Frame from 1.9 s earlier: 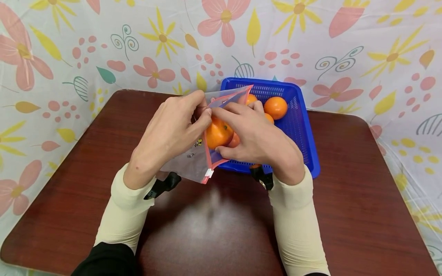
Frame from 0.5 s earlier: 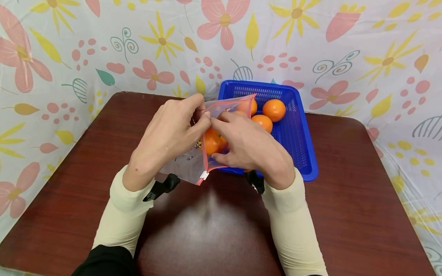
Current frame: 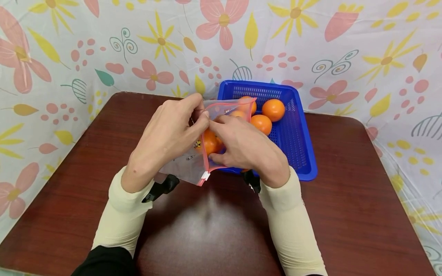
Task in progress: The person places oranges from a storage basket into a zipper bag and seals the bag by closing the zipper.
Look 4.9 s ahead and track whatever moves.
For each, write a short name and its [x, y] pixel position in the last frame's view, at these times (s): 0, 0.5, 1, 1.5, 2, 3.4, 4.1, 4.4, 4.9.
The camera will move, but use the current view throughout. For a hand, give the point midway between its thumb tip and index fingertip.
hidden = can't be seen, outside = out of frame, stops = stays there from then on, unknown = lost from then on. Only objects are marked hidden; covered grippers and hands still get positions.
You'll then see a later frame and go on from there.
clear zipper bag with pink trim: [197, 146] [197, 147] [197, 147] [197, 147] [196, 145] [195, 135] stops
orange: [210, 141] [209, 141] [196, 152] [170, 151] stops
left hand: [205, 118] [206, 119] [205, 118] [204, 117] [203, 115] [195, 107] [193, 106] stops
right hand: [218, 142] [216, 143] [212, 143] [218, 140] [220, 134] [250, 122] [251, 124] [250, 126] [244, 132]

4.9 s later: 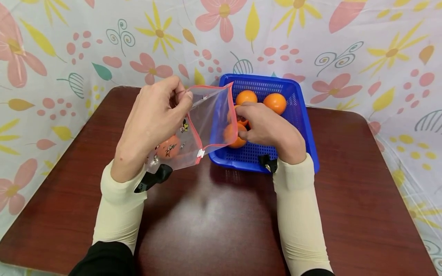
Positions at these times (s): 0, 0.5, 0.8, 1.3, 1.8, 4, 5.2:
orange: [235, 136] [235, 136] [235, 136] [235, 136] [236, 142] hidden [247, 123]
right hand: [245, 127] [244, 129] [245, 120] [246, 131] [248, 141] unknown

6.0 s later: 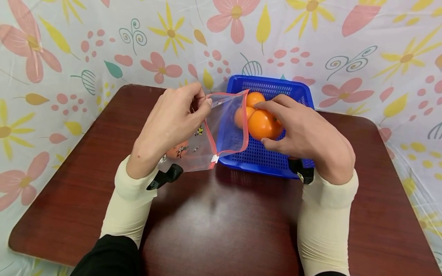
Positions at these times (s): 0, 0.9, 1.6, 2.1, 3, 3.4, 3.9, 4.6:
orange: [262, 125] [250, 124] [232, 124] [221, 123] [211, 123] [207, 123] stops
right hand: [267, 126] [255, 125] [237, 124] [224, 123] [212, 121] stops

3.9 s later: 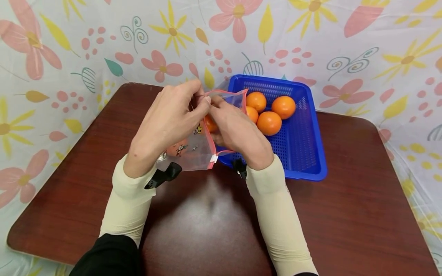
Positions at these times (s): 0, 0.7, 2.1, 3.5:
right hand: [211, 122] [212, 120] [220, 121] [246, 107]

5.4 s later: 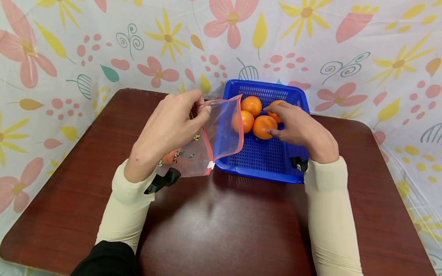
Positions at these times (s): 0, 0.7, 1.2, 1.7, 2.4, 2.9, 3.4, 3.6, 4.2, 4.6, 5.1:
orange: [264, 127] [264, 128] [268, 136] [270, 140] [268, 144] [270, 140] [276, 135] [276, 134] [271, 128] [261, 123] [243, 124]
right hand: [274, 122] [270, 130] [274, 138] [273, 142] [272, 144] [275, 140] [280, 136] [282, 134] [276, 129] [268, 124] [251, 123]

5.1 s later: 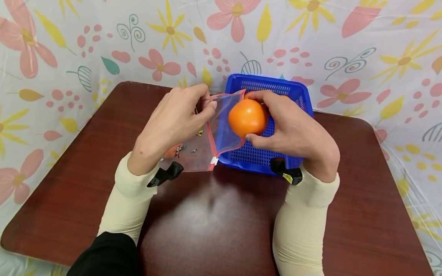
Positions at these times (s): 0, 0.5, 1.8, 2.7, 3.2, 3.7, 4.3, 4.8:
clear zipper bag with pink trim: [204, 134] [203, 136] [198, 142] stops
orange: [248, 119] [232, 121] [196, 146] [184, 155] [180, 158] [184, 157] stops
left hand: [215, 108] [217, 109] [209, 115] stops
right hand: [254, 118] [236, 121] [208, 146] [196, 152] [198, 148] unknown

